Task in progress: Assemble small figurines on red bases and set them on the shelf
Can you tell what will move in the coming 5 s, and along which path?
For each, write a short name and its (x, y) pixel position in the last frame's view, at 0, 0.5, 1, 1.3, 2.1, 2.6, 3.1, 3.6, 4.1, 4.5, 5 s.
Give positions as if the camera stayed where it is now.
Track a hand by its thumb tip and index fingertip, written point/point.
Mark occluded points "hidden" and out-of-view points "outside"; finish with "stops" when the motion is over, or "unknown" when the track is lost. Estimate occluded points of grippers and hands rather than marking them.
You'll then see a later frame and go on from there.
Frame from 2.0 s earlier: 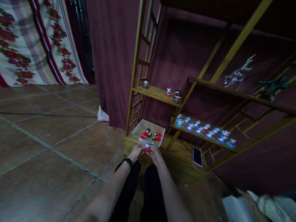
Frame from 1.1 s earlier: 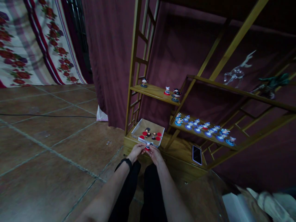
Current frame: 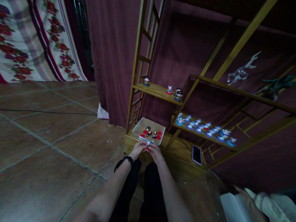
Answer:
white cat figurine on red base: (148, 144) (148, 145) (148, 145) (148, 145) (149, 145) (150, 146) (150, 146) (150, 148) (151, 150) (151, 149) (151, 145)

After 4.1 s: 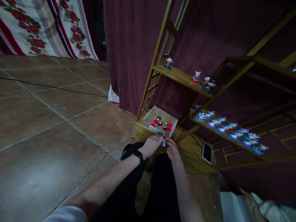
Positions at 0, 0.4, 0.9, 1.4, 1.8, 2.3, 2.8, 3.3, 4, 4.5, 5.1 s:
white cat figurine on red base: (164, 142) (164, 142) (164, 137) stops
left hand: (160, 143)/(163, 141) (162, 143)/(165, 140) (162, 137)/(162, 136) (163, 140)/(163, 136) (163, 139)/(162, 136) (162, 137)/(161, 136) (161, 136)/(160, 136) (160, 136)/(160, 135) (160, 136)/(159, 135) (160, 135)/(159, 135) (161, 138)/(160, 135)
right hand: (167, 142)/(167, 139) (167, 142)/(167, 139) (166, 138)/(165, 136) (164, 138)/(164, 135) (166, 137)/(164, 136) (164, 137)/(163, 136) (165, 136)/(163, 136) (164, 138)/(163, 135) stops

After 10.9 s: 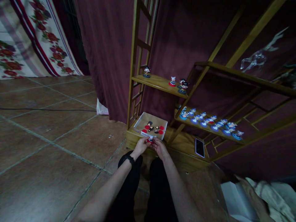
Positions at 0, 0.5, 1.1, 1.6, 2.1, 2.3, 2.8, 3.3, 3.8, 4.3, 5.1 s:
white cat figurine on red base: (151, 140) (151, 139) (152, 139) (152, 139) (153, 140) (153, 140) (153, 140) (153, 139) (153, 139) (151, 138) (150, 124)
left hand: (151, 144)/(153, 139) (151, 142)/(150, 139) (153, 143)/(152, 140) (152, 142)/(152, 138) (154, 143)/(152, 138) (154, 144)/(152, 140) (154, 145)/(152, 141) (154, 145)/(153, 139) (155, 145)/(153, 141) (153, 143)/(153, 140) (154, 127)/(150, 126)

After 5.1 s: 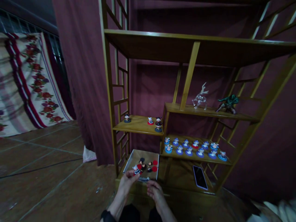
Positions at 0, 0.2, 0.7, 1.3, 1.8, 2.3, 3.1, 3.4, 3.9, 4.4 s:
white cat figurine on red base: (136, 171) (139, 171) (138, 170) (134, 169) (142, 171) (150, 178) (146, 171) (145, 171) (141, 182) (144, 188)
left hand: (140, 175)/(136, 173) (142, 176)/(138, 173) (141, 179)/(139, 171) (136, 176)/(133, 169) (139, 180)/(142, 172) (146, 187)/(151, 181) (147, 180)/(146, 171) (148, 179)/(146, 172) (143, 188)/(144, 181) (145, 190)/(144, 188)
right hand: (149, 185)/(149, 183) (149, 182)/(148, 180) (143, 178)/(142, 171) (138, 176)/(137, 168) (142, 177)/(142, 169) (146, 183)/(148, 173) (149, 176)/(149, 171) (151, 175)/(149, 172) (146, 184)/(145, 182) (147, 189)/(147, 186)

